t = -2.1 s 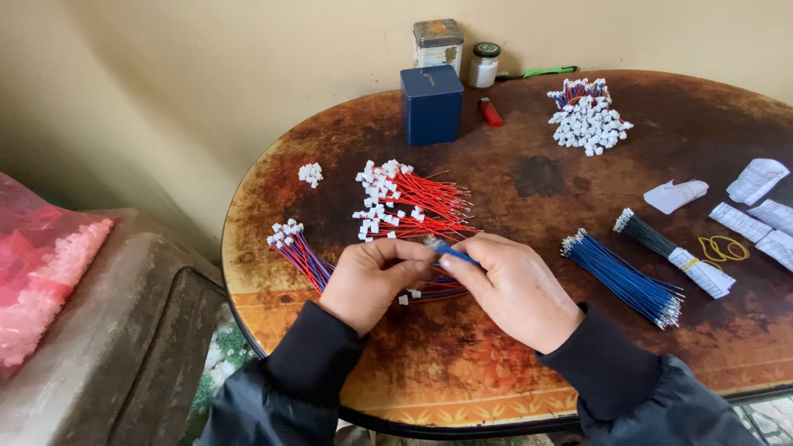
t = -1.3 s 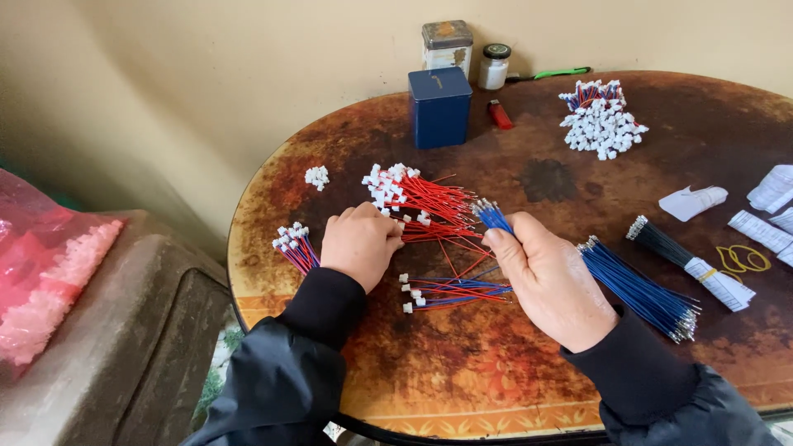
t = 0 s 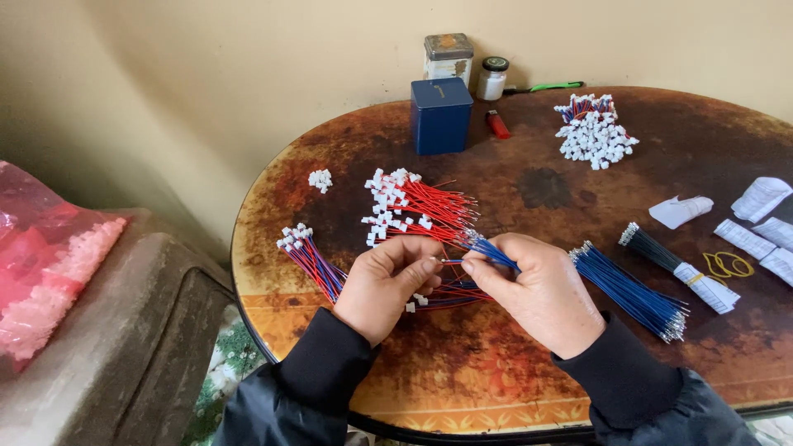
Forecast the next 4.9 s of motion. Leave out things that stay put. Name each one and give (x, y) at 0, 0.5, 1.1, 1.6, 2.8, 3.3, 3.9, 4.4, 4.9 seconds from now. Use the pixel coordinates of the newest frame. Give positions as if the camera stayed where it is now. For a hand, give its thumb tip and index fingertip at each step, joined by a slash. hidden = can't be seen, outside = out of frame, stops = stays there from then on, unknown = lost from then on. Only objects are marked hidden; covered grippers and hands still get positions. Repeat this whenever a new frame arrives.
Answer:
small bunch of blue wires: (494, 254) (490, 256) (483, 262) (484, 261) (533, 207) (508, 218) (496, 236) (442, 278) (468, 259)
red wire with white connector: (451, 261) (452, 263) (452, 268) (452, 270) (449, 279) hidden hidden hidden hidden
red wire with white connector: hidden hidden hidden hidden hidden (448, 214) (443, 212) (484, 191) (485, 244)
red wire with white connector: hidden hidden hidden hidden hidden (448, 210) (443, 207) (458, 177) (472, 227)
left hand: (434, 260)/(441, 251) (437, 266)/(444, 259) (439, 268)/(446, 262) (437, 271)/(446, 265) (400, 254)/(411, 242) (434, 228)/(432, 224) (421, 213)/(419, 209) (431, 221)/(441, 218) (431, 263)/(439, 263)
right hand: (471, 264)/(473, 264) (473, 262)/(472, 264) (467, 268)/(468, 269) (470, 269)/(469, 271) (519, 214)/(506, 221) (505, 230)/(499, 247) (487, 241)/(485, 259) (439, 292)/(463, 300) (456, 273)/(460, 282)

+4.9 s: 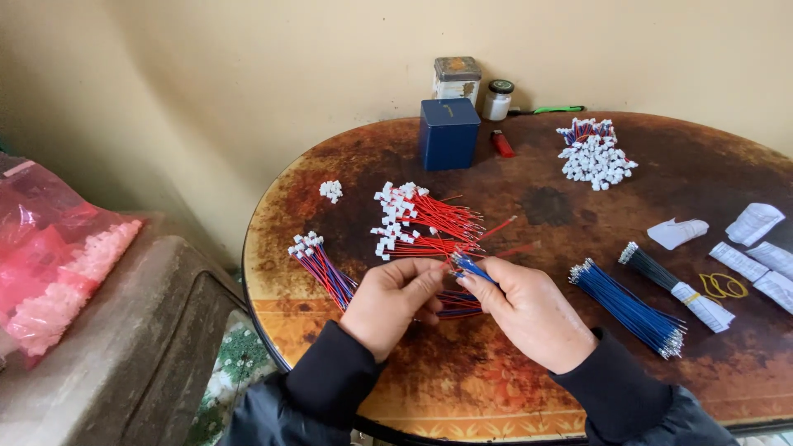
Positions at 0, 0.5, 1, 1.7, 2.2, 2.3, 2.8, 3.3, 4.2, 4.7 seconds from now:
small bunch of blue wires: (477, 270) (489, 273) (494, 270) (500, 272) (499, 270) (498, 267) (487, 273) (482, 277) (489, 280) (477, 282)
red wire with white connector: (493, 256) (499, 245) (494, 242) (461, 208) (463, 265) (461, 266) (457, 272) (459, 281) (461, 285) (455, 289)
red wire with white connector: (481, 239) (483, 237) (469, 225) (435, 201) (448, 255) (446, 257) (442, 258) (444, 260) hidden hidden
left hand: (441, 273)/(448, 273) (451, 277)/(455, 279) (439, 275)/(445, 261) (413, 251)/(419, 248) (437, 273)/(439, 259) (437, 276)/(439, 261) (432, 270)/(436, 262) (440, 280)/(442, 271) (440, 287)/(443, 278) (447, 287)/(445, 282)
right hand: (465, 282)/(469, 292) (467, 283)/(474, 286) (473, 275)/(474, 279) (476, 277)/(480, 284) (475, 273)/(475, 268) (478, 270)/(480, 265) (475, 278)/(475, 270) (473, 280)/(475, 277) (474, 285)/(480, 287) (463, 291)/(464, 285)

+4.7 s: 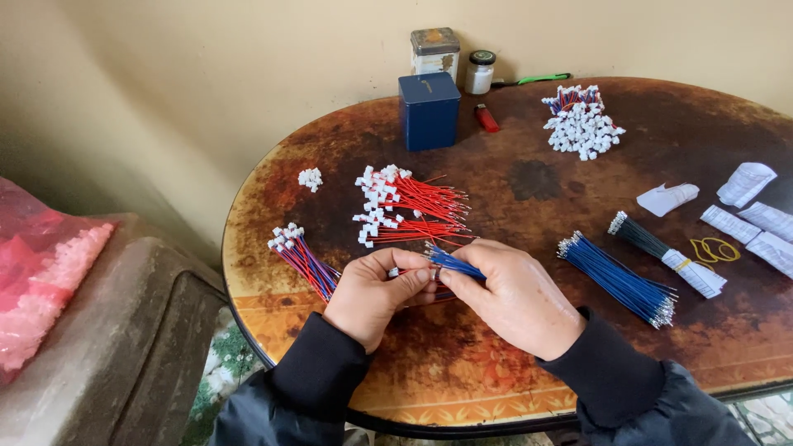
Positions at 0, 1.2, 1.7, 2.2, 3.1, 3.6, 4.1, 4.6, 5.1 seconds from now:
small bunch of blue wires: (460, 265) (454, 262) (463, 256) (462, 257) (463, 264) (460, 266) (461, 264) (452, 268) (492, 210)
left hand: (431, 271)/(429, 266) (433, 267)/(436, 275) (420, 270)/(437, 258) (421, 262)/(430, 264) (424, 273)/(429, 264) (424, 271)/(429, 262) (429, 274)/(433, 267) (428, 278)/(434, 270) (393, 231)/(401, 226)
right hand: (446, 275)/(447, 269) (447, 269)/(444, 265) (451, 267)/(455, 261) (453, 263)/(451, 262) (450, 272)/(456, 274) (443, 270)/(452, 275) (447, 269)/(458, 275) (442, 276)/(447, 279) (487, 219)/(483, 234)

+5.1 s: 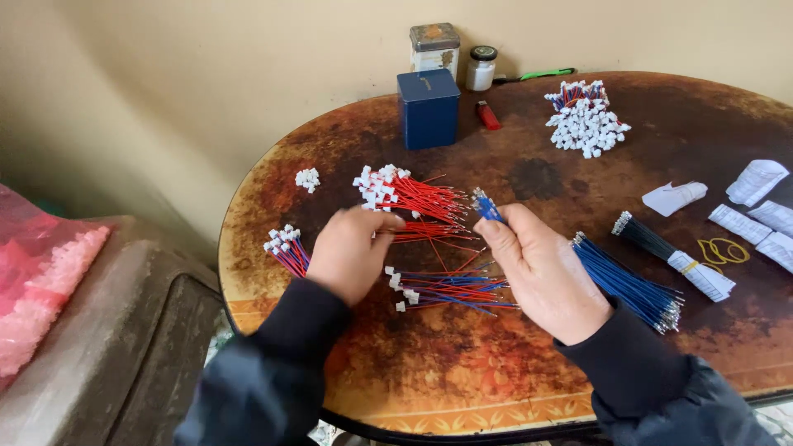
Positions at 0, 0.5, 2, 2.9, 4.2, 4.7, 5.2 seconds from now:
small bunch of blue wires: (491, 213) (479, 231) (467, 264) (463, 267) stops
red wire with white connector: hidden (424, 224) (431, 272) stops
left hand: (390, 234)/(399, 228) (401, 217)/(400, 218) (422, 273)/(428, 275) (420, 277)/(425, 263) (413, 282)/(422, 264) stops
right hand: (485, 223)/(482, 237) (482, 238)/(483, 258) (446, 279)/(451, 284) (445, 275)/(446, 275) (446, 275)/(452, 288) stops

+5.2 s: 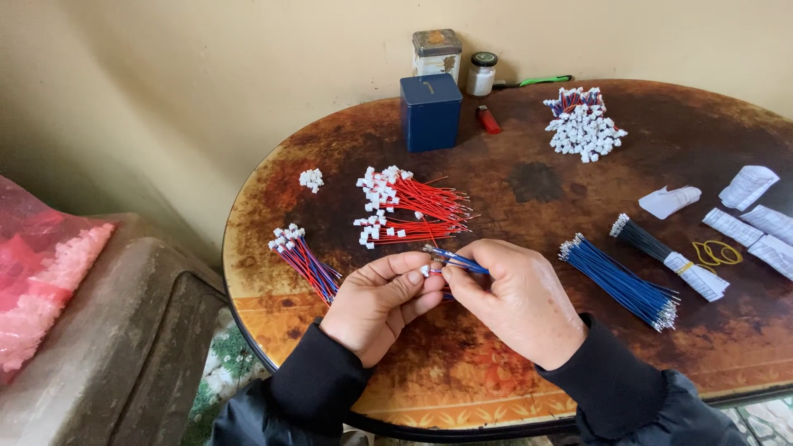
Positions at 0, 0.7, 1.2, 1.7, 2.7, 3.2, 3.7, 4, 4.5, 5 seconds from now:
small bunch of blue wires: (463, 261) (492, 220) (501, 214) (485, 238) (470, 264) (465, 266) (470, 268) (454, 266) stops
red wire with white connector: hidden hidden (431, 225) (425, 225) (437, 277) (439, 273) (440, 277) stops
red wire with white connector: hidden hidden hidden (425, 230) (472, 256) (472, 238) (469, 237) (472, 234) (464, 234) (465, 235)
left hand: (419, 278)/(426, 261) (401, 271)/(412, 266) (412, 231)/(404, 222) (397, 227)/(396, 223) (430, 281)/(433, 283) (418, 279)/(429, 265) (416, 275)/(424, 267) stops
right hand: (454, 271)/(458, 279) (479, 234)/(466, 241) (497, 229)/(491, 241) (476, 248)/(497, 268) (447, 279)/(451, 284) (451, 274)/(447, 274) (458, 276)/(456, 264) (451, 268)/(447, 260) (446, 283)/(452, 279) (448, 281)/(451, 275)

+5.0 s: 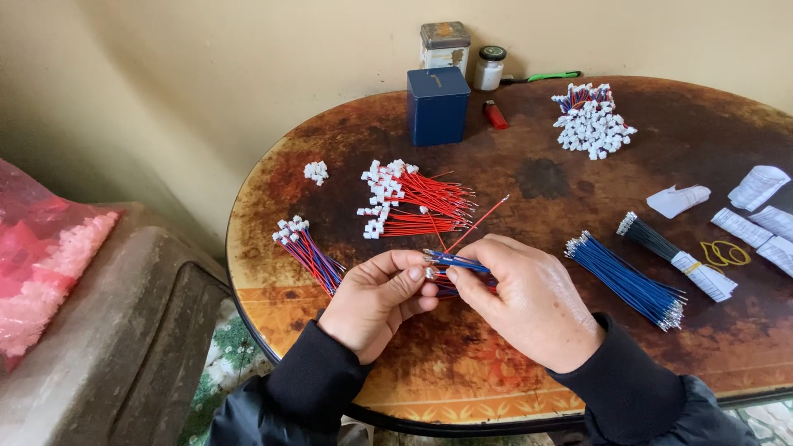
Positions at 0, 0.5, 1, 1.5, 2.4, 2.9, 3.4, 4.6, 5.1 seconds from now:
small bunch of blue wires: (462, 263) (455, 271) (490, 226) (461, 252) (457, 262) (464, 260) (463, 263) (454, 266) (505, 209)
red wire with white connector: (472, 229) (477, 232) (451, 263) (439, 260) (438, 271) (438, 267) (438, 275) (438, 276) (456, 270)
right hand: (455, 274)/(457, 269) (450, 276)/(453, 273) (477, 234)/(470, 241) (454, 266)/(457, 267) (448, 271)/(454, 280) (450, 269)/(454, 267) (452, 276)/(463, 285) (446, 274)/(453, 283) (498, 220)/(488, 236)

